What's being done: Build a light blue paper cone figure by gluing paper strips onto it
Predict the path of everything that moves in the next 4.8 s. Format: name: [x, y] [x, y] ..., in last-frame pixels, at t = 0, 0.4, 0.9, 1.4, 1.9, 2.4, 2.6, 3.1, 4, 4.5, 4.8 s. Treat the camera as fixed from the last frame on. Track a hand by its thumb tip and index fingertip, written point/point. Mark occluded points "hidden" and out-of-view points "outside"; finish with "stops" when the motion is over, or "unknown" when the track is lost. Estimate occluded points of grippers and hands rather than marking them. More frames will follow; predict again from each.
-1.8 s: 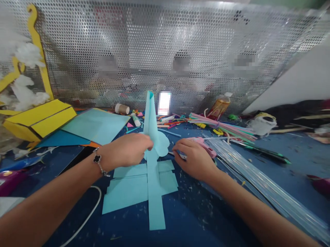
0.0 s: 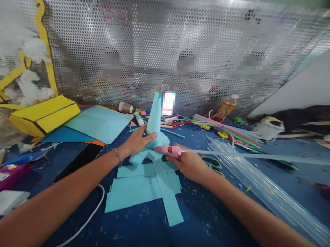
light blue paper cone figure: [154, 126] [154, 126] [154, 126] [154, 125] [154, 126] [154, 126] [154, 126] [153, 126] [151, 124] [148, 122] [145, 118]
pink hot glue gun: [171, 151] [168, 152] [170, 151] [178, 148] [169, 153] [176, 151] [178, 151] [170, 155] [203, 136] [202, 140] [205, 141]
light blue paper strip: [166, 189] [166, 189] [166, 189] [166, 189] [166, 189] [166, 189] [166, 189] [166, 189] [166, 189] [166, 189] [170, 170]
left hand: [157, 133]/[156, 127] [157, 133]/[156, 127] [157, 133]/[156, 126] [157, 133]/[155, 126] [157, 133]/[156, 126] [157, 133]/[155, 126] [157, 133]/[156, 126] [156, 133]/[155, 126] [154, 129]/[152, 123] [151, 124]/[149, 117] [146, 118]/[146, 114]
right hand: [169, 156]/[169, 156] [167, 157]/[168, 157] [169, 155]/[170, 156] [176, 152]/[175, 151] [169, 157]/[170, 159] [176, 155]/[178, 157] [176, 154]/[179, 157] [169, 158]/[171, 160] [201, 139]/[204, 142] [201, 148]/[194, 136] [176, 171]/[161, 166]

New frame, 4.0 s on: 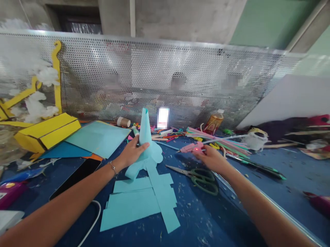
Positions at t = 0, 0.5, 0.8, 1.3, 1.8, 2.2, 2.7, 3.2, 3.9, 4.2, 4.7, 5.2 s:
light blue paper cone figure: [146, 138] [143, 136] [141, 133] [148, 138] [147, 137] [147, 138] [147, 138] [148, 138] [149, 139] [149, 139] [148, 140] [147, 137]
light blue paper strip: [161, 195] [161, 195] [160, 182] [157, 158] [145, 164] [147, 169] stops
left hand: [149, 143]/[147, 137] [146, 138]/[144, 131] [141, 133]/[141, 129] [152, 146]/[147, 137] [152, 156]/[148, 156] [150, 163]/[143, 166] [136, 160]/[131, 165] [138, 166]/[140, 166] [139, 169]/[142, 169] [138, 170]/[142, 168] [138, 170]/[143, 168] [139, 164]/[140, 164]
right hand: [193, 151]/[196, 154] [192, 160]/[186, 149] [169, 184]/[155, 180] [159, 166]/[166, 150] [155, 176]/[152, 172] [161, 171]/[151, 168] [157, 165]/[149, 163] [159, 166]/[149, 165] [158, 170]/[148, 168] [157, 169]/[148, 168] [160, 169]/[148, 164] [162, 168]/[148, 163]

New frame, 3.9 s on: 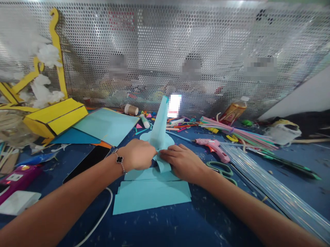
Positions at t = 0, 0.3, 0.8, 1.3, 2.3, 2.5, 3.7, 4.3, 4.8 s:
light blue paper strip: [163, 163] [163, 164] [164, 163] [164, 162] [163, 162] [164, 161] [162, 155] [164, 155] [163, 157]
left hand: [150, 159]/[153, 159] [149, 160]/[153, 158] [150, 160]/[154, 158] [152, 154]/[152, 154] [153, 140]/[147, 139] [158, 140]/[151, 127] [141, 157]/[141, 160] [136, 157]/[140, 160] [136, 162]/[138, 158]
right hand: [171, 161]/[159, 158] [169, 160]/[159, 158] [173, 160]/[159, 155] [175, 159]/[159, 153] [176, 160]/[160, 154] [179, 157]/[164, 152] [161, 169]/[155, 160] [161, 168]/[160, 171] [161, 174]/[162, 174]

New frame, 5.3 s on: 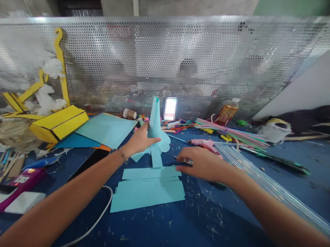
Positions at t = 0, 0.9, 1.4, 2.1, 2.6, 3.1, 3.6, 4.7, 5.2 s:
pink hot glue gun: [207, 144] [207, 144] [207, 144] [204, 143] [215, 125] [195, 136] [191, 139] [189, 141] [194, 138]
light blue paper strip: [152, 173] [159, 168] [167, 141] [157, 162] [154, 161] [155, 162] [154, 162] [153, 162] [150, 161]
left hand: [160, 138]/[155, 125] [149, 124]/[144, 113] [171, 149]/[174, 148] [170, 147]/[169, 154] [167, 140]/[169, 146] [168, 145]/[168, 148] [167, 145]/[169, 148] [167, 145]/[167, 151] [164, 143]/[165, 145]
right hand: [176, 167]/[179, 164] [178, 168]/[180, 168] [171, 158]/[174, 161] [203, 147]/[212, 151] [204, 132]/[209, 131] [185, 140]/[182, 142] [182, 143]/[180, 145] [181, 145]/[178, 146] [185, 142]/[186, 147]

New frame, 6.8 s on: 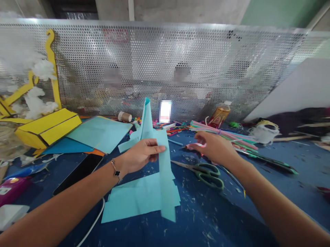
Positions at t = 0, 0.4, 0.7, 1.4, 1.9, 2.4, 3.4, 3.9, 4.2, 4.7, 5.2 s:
light blue paper cone figure: [147, 126] [147, 126] [147, 126] [147, 127] [152, 133] [152, 136] stops
light blue paper strip: [166, 172] [182, 167] [193, 146] [206, 136] [186, 179] [167, 193] [165, 195] [164, 197] [163, 200] [161, 203] [162, 203]
right hand: [190, 147]/[196, 144] [163, 159]/[172, 147] [173, 142]/[171, 152] [183, 136]/[186, 139] [173, 157]/[166, 155] [166, 164]/[154, 164] [159, 170]/[153, 169] [161, 173]/[154, 172] [166, 178]/[153, 167] [165, 181]/[153, 169] [163, 177]/[154, 168]

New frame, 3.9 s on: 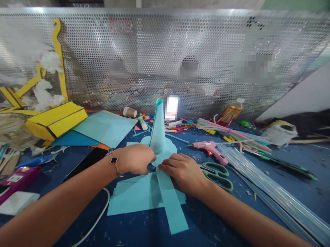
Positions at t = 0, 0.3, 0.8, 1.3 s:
light blue paper strip: [170, 194] [168, 198] [167, 201] [167, 200]
right hand: [167, 171]/[159, 169] [171, 176]/[158, 164] [170, 179]/[158, 166] [168, 174]/[159, 165]

